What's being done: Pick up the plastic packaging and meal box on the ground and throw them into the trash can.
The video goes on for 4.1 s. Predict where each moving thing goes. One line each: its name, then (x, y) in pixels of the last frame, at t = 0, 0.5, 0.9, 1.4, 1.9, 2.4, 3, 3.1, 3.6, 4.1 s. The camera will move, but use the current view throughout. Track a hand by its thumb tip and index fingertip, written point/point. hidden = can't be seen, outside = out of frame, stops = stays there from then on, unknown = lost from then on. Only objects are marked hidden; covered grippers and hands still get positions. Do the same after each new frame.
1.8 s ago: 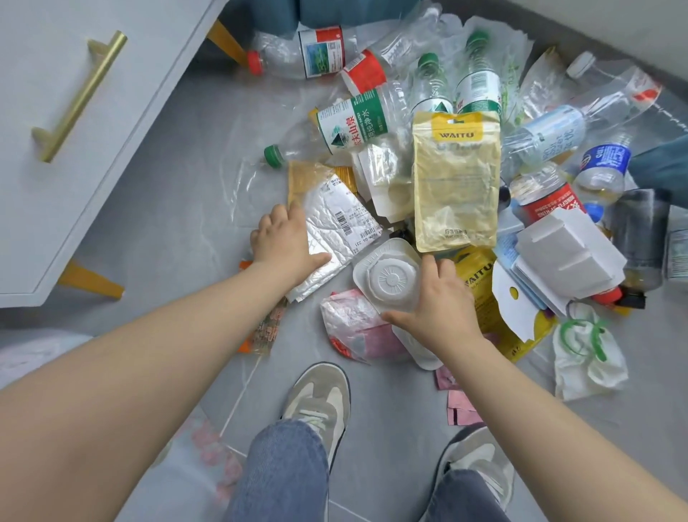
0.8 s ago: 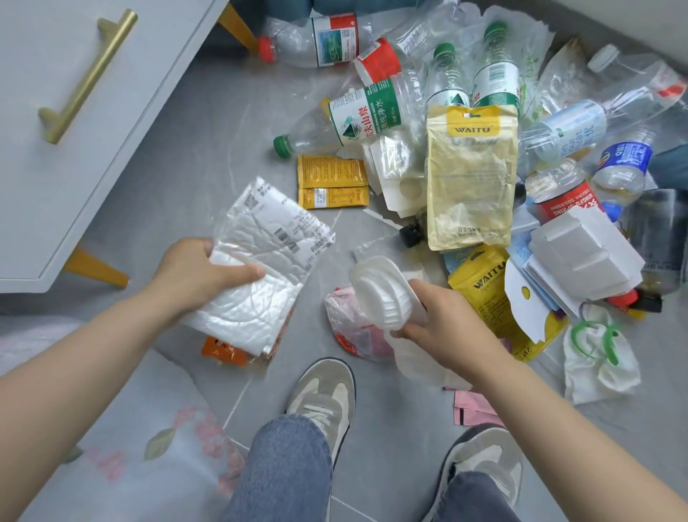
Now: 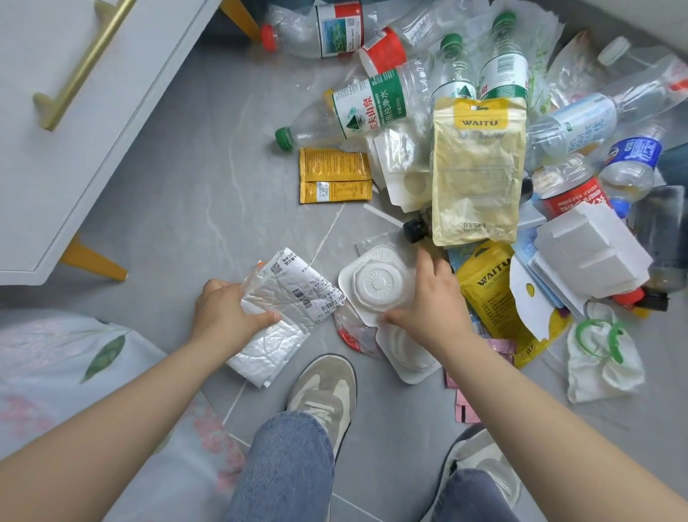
silver-white plastic mailer packaging: (283, 315) (289, 310) (295, 304) (313, 286) (375, 235) hidden hidden hidden hidden hidden
white plastic meal box: (390, 312) (390, 311) (391, 305) (403, 301) (543, 260) hidden hidden hidden hidden hidden
left hand: (279, 312)/(256, 298) (286, 307)/(258, 286) (292, 302)/(266, 289) (310, 286)/(276, 251) (374, 234)/(326, 190) unknown
right hand: (380, 316)/(419, 248) (392, 306)/(416, 283) (398, 303)/(411, 274) (414, 296)/(419, 259) (554, 256)/(567, 198) unknown

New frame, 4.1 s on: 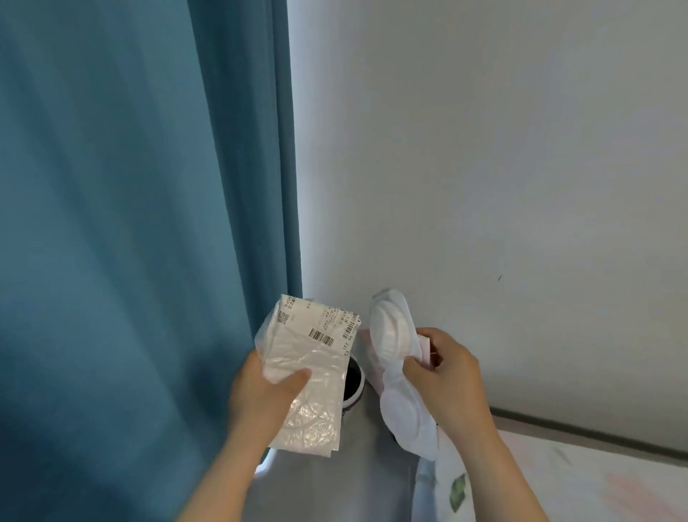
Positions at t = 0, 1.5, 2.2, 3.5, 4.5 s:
silver-white plastic mailer packaging: (308, 373) (406, 338) (399, 386) (409, 388) (419, 401)
white plastic meal box: (400, 373) (447, 341) (430, 386) (428, 403) hidden
left hand: (306, 369)/(289, 354) (404, 335)/(396, 329) (399, 383)/(390, 379) (407, 386)/(402, 383) (412, 396)/(406, 387)
right hand: (411, 362)/(402, 339) (452, 337)/(449, 333) (434, 383)/(431, 378) (431, 390)/(431, 383) (433, 396)/(428, 387)

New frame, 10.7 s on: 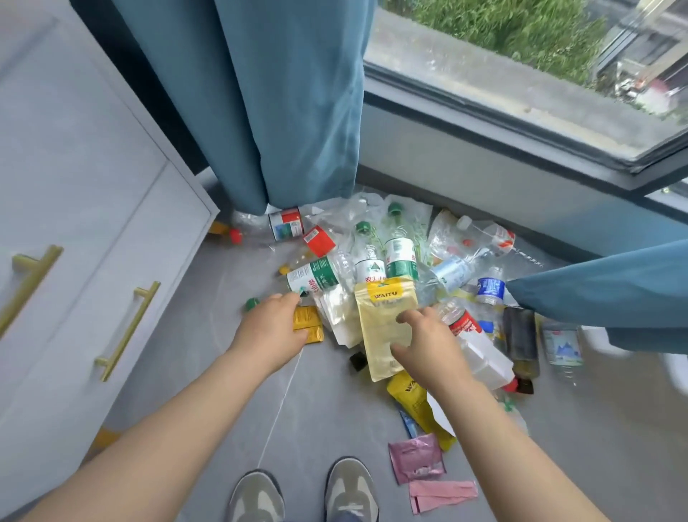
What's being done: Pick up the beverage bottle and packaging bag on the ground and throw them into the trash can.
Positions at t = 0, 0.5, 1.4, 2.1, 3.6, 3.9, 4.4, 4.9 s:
green-label water bottle: (307, 279) (307, 279) (281, 310) (251, 345) (254, 343) stops
pale yellow WAITU packaging bag: (387, 327) (387, 327) (372, 341) (318, 357) (323, 364) (319, 379) (320, 365) (333, 337)
left hand: (304, 326)/(299, 302) (296, 328)/(295, 309) (290, 329)/(269, 302) (264, 362)/(235, 343) (267, 358)/(235, 336) stops
right hand: (395, 342)/(396, 315) (370, 355)/(380, 327) (371, 328)/(375, 322) (319, 340)/(323, 305) (324, 334)/(332, 292) (316, 361)/(339, 305) (314, 336)/(333, 324) (339, 321)/(348, 308)

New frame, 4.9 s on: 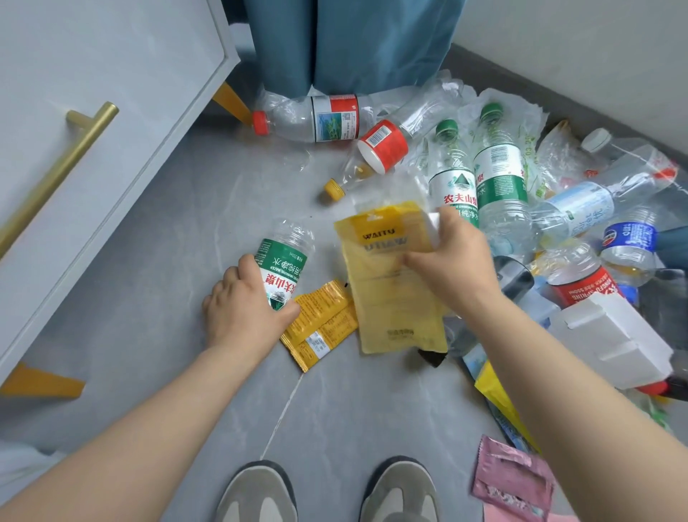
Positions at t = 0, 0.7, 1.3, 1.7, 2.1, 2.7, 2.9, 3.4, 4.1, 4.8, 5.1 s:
green-label water bottle: (276, 278) (247, 291) (258, 312) hidden hidden hidden hidden hidden hidden hidden hidden
pale yellow WAITU packaging bag: (392, 280) (382, 376) (427, 399) hidden hidden hidden hidden hidden hidden hidden hidden
left hand: (293, 300)/(250, 267) (264, 313)/(224, 282) (293, 338)/(233, 295) unknown
right hand: (408, 254)/(424, 234) (389, 340)/(398, 309) (451, 343)/(485, 314) unknown

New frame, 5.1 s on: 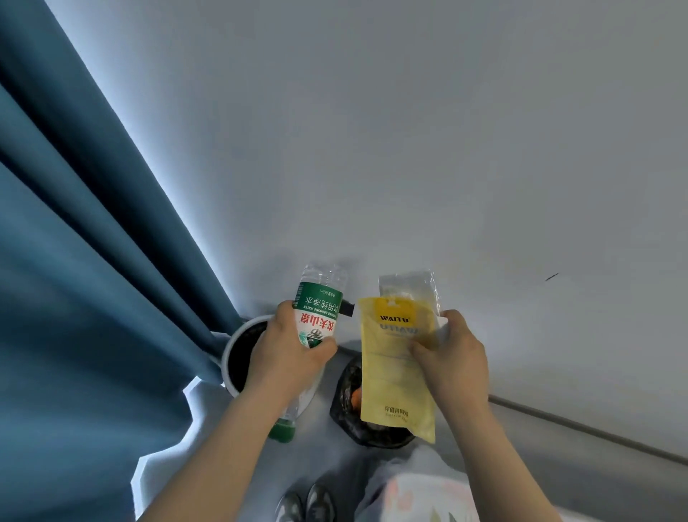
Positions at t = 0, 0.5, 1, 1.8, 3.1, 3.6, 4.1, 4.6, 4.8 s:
green-label water bottle: (314, 326) (328, 364) (330, 372) (330, 378) (265, 360) (273, 370) (273, 370) (273, 370) hidden
pale yellow WAITU packaging bag: (399, 366) (383, 395) (384, 396) (378, 405) (383, 397) (383, 397) (383, 397) hidden hidden
left hand: (329, 336)/(302, 313) (339, 375)/(322, 361) (346, 390)/(331, 377) (346, 390)/(333, 380) (287, 374)/(264, 364) (283, 398)/(276, 385) (284, 489)/(276, 466) outside outside
right hand: (418, 340)/(435, 314) (394, 381)/(403, 370) (391, 391)/(396, 393) (380, 392)/(387, 381) (318, 396)/(314, 375) (327, 405)/(323, 391) (338, 461)/(330, 442) (232, 520)/(217, 492) (168, 501)/(151, 483)

